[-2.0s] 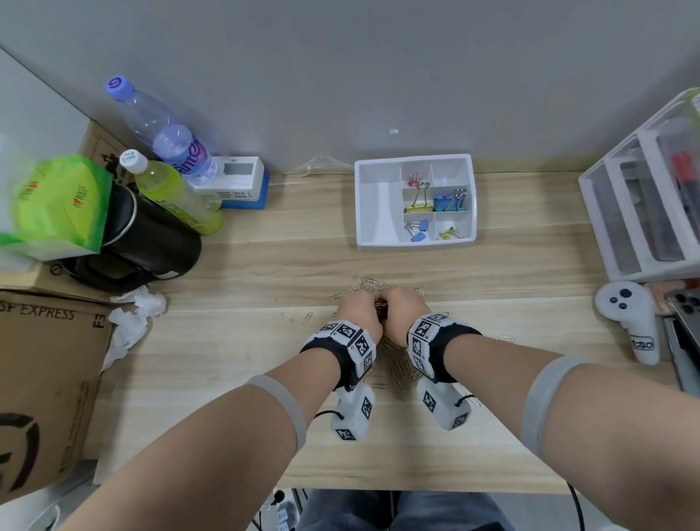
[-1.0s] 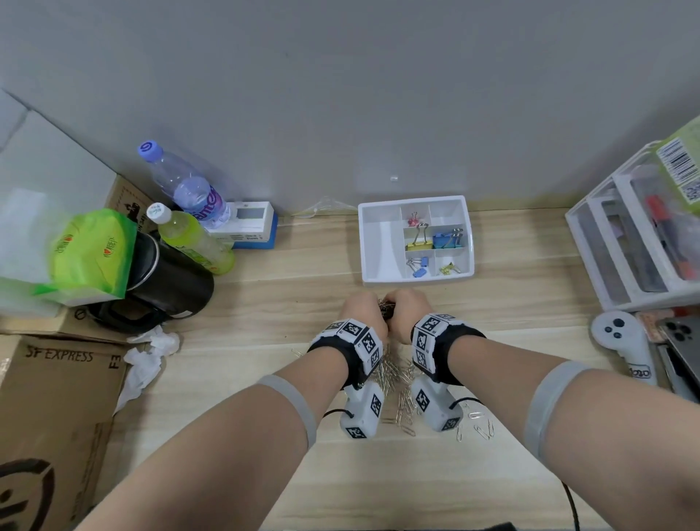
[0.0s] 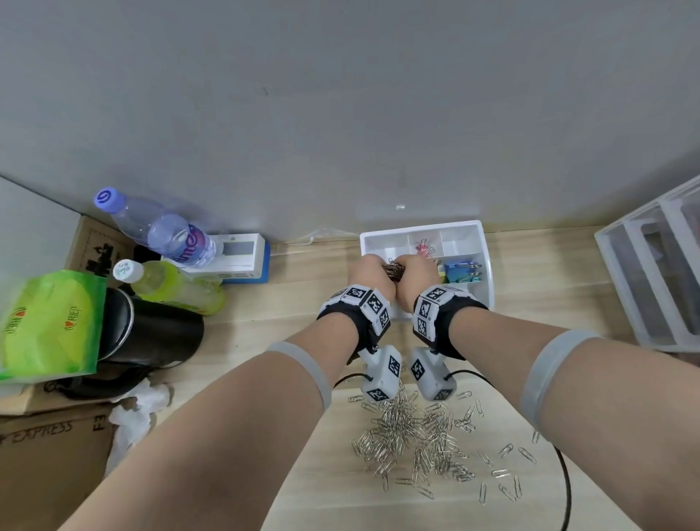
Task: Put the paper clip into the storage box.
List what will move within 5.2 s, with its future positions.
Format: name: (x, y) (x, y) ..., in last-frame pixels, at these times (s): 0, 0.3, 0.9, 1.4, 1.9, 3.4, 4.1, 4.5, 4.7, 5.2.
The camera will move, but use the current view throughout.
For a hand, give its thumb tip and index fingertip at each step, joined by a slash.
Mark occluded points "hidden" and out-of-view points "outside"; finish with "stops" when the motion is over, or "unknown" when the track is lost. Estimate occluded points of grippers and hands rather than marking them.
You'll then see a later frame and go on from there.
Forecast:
bunch of silver paper clips: (393, 269) (395, 272) (392, 268) (407, 457) (407, 457) (407, 457) (423, 456) (418, 454) (432, 459) (465, 444)
left hand: (380, 279)/(387, 278) (381, 278)/(386, 270) (381, 285)/(392, 273) (334, 344)/(339, 337) (318, 406)/(314, 392) (381, 383)/(382, 378) (386, 401)/(390, 389) (397, 425)/(401, 404) (406, 414)/(404, 397) (462, 435)/(453, 419)
right hand: (401, 280)/(390, 279) (404, 281)/(390, 273) (402, 287)/(390, 270) (350, 347)/(340, 343) (345, 416)/(327, 389) (422, 401)/(424, 398) (432, 404)/(425, 387) (426, 431)/(416, 411) (461, 420)/(465, 396) (480, 454)/(490, 427)

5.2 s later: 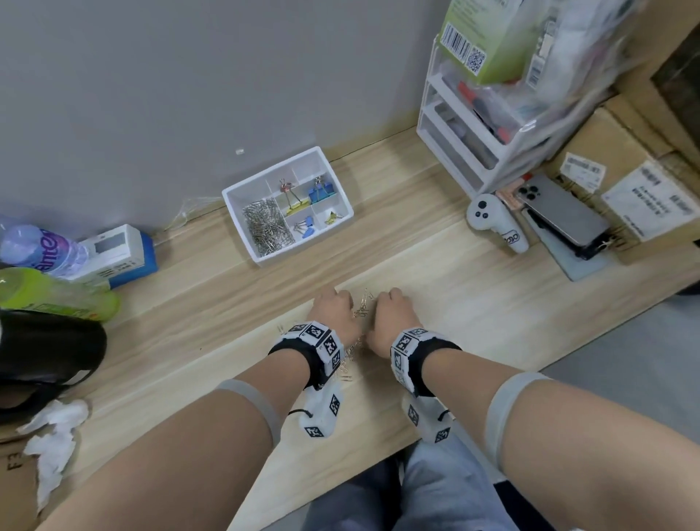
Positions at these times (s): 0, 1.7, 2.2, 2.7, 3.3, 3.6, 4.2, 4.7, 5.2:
bunch of silver paper clips: (361, 323) (333, 340) (328, 342) (330, 342) (327, 341) (319, 335) (328, 338) stops
left hand: (357, 318)/(349, 311) (291, 383)/(297, 392) unknown
right hand: (375, 325)/(380, 304) (371, 329)/(375, 345) unknown

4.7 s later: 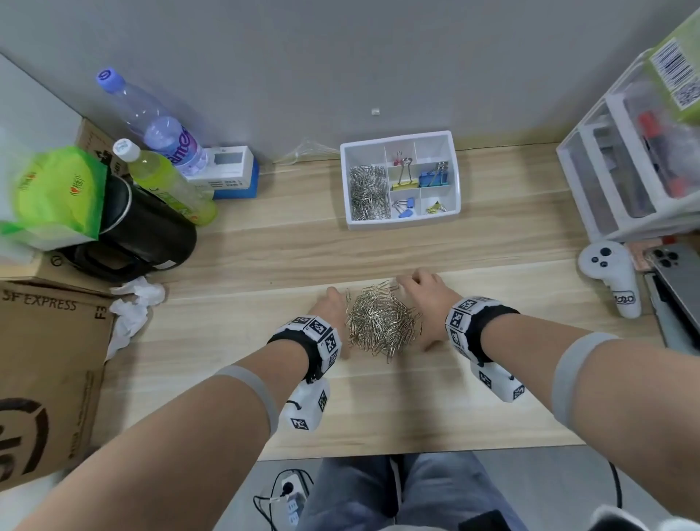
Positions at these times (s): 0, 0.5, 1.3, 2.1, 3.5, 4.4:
bunch of silver paper clips: (382, 319) (382, 321) (378, 302) (374, 232) (375, 191) (384, 331)
left hand: (346, 352)/(335, 306) (373, 340)/(364, 303) (366, 314)/(364, 294) (363, 238)/(361, 220) (366, 200)/(365, 177) (358, 226)/(355, 221)
right hand: (416, 353)/(398, 281) (387, 338)/(372, 298) (378, 307)/(368, 302) (374, 231)/(364, 227) (377, 193)/(368, 188) (384, 254)/(384, 251)

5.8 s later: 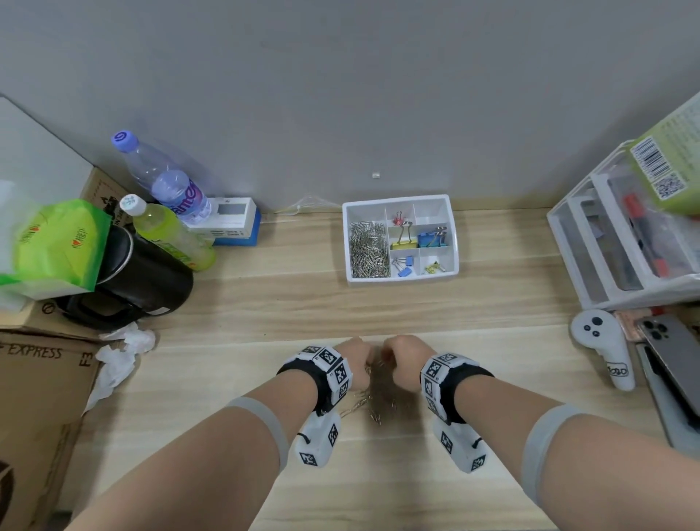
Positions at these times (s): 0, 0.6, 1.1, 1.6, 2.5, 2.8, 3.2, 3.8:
bunch of silver paper clips: (378, 392) (380, 388) (378, 386) (378, 390) (376, 388) (372, 387) (372, 384) (370, 367)
left hand: (354, 372)/(365, 372) (355, 378)/(364, 373) (353, 382)/(362, 376) (333, 434)/(331, 401) (361, 403)/(361, 367) (347, 404)/(343, 375) (363, 396)/(362, 391) (352, 373)/(360, 367)
right hand: (402, 367)/(385, 357) (403, 372)/(387, 362) (401, 380)/(384, 360) (410, 414)/(396, 357) (372, 413)/(367, 362) (373, 418)/(371, 358) (367, 412)/(364, 373) (372, 379)/(358, 367)

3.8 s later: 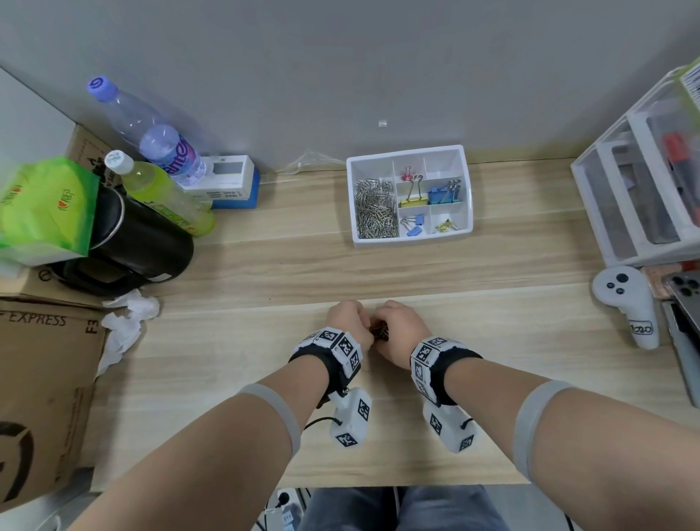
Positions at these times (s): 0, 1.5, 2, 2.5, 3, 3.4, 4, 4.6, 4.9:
bunch of silver paper clips: (378, 330) (374, 202) (382, 340) (374, 335) (381, 341) (381, 347) (381, 348) (364, 337) (357, 330)
left hand: (360, 336)/(369, 329) (364, 213)/(375, 205) (358, 244)/(360, 251) (354, 330)/(363, 331) (364, 351)/(376, 347) (364, 357)/(376, 365) (368, 361)/(378, 355) (366, 319)/(376, 335) (361, 311)/(376, 315)
right hand: (381, 341)/(366, 330) (380, 203)/(371, 202) (380, 238)/(372, 226) (407, 370)/(379, 315) (386, 346)/(376, 334) (384, 358)/(375, 342) (385, 352)/(378, 348) (372, 339)/(368, 336) (355, 316)/(354, 313)

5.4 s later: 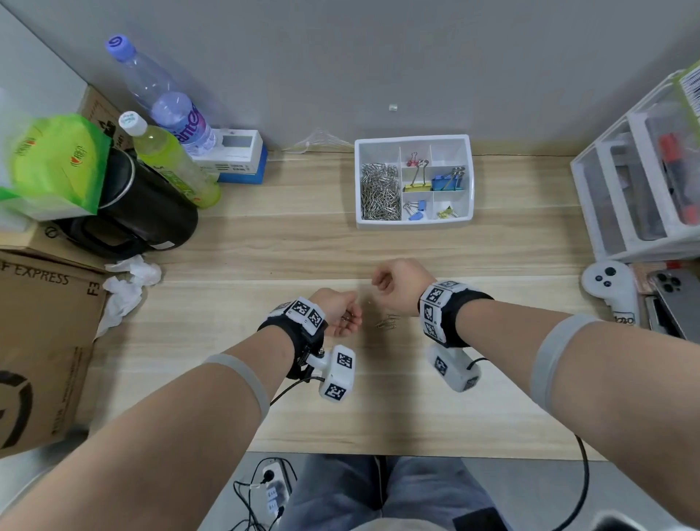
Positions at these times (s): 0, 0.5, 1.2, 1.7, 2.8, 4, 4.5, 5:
bunch of silver paper clips: (349, 319) (358, 328) (360, 325) (361, 314) (352, 317) (376, 196) (380, 176) (380, 176)
left hand: (356, 294)/(360, 315) (371, 323)/(374, 331) (371, 316)/(373, 328) (365, 292)/(379, 299) (362, 295)/(368, 318) (371, 188)/(376, 207) (369, 187)/(386, 205) (374, 178)/(386, 196)
right hand: (376, 295)/(373, 287) (389, 326)/(373, 303) (393, 325)/(368, 308) (362, 299)/(359, 273) (382, 301)/(366, 295) (385, 208)/(378, 212) (391, 202)/(383, 208) (404, 205)/(398, 204)

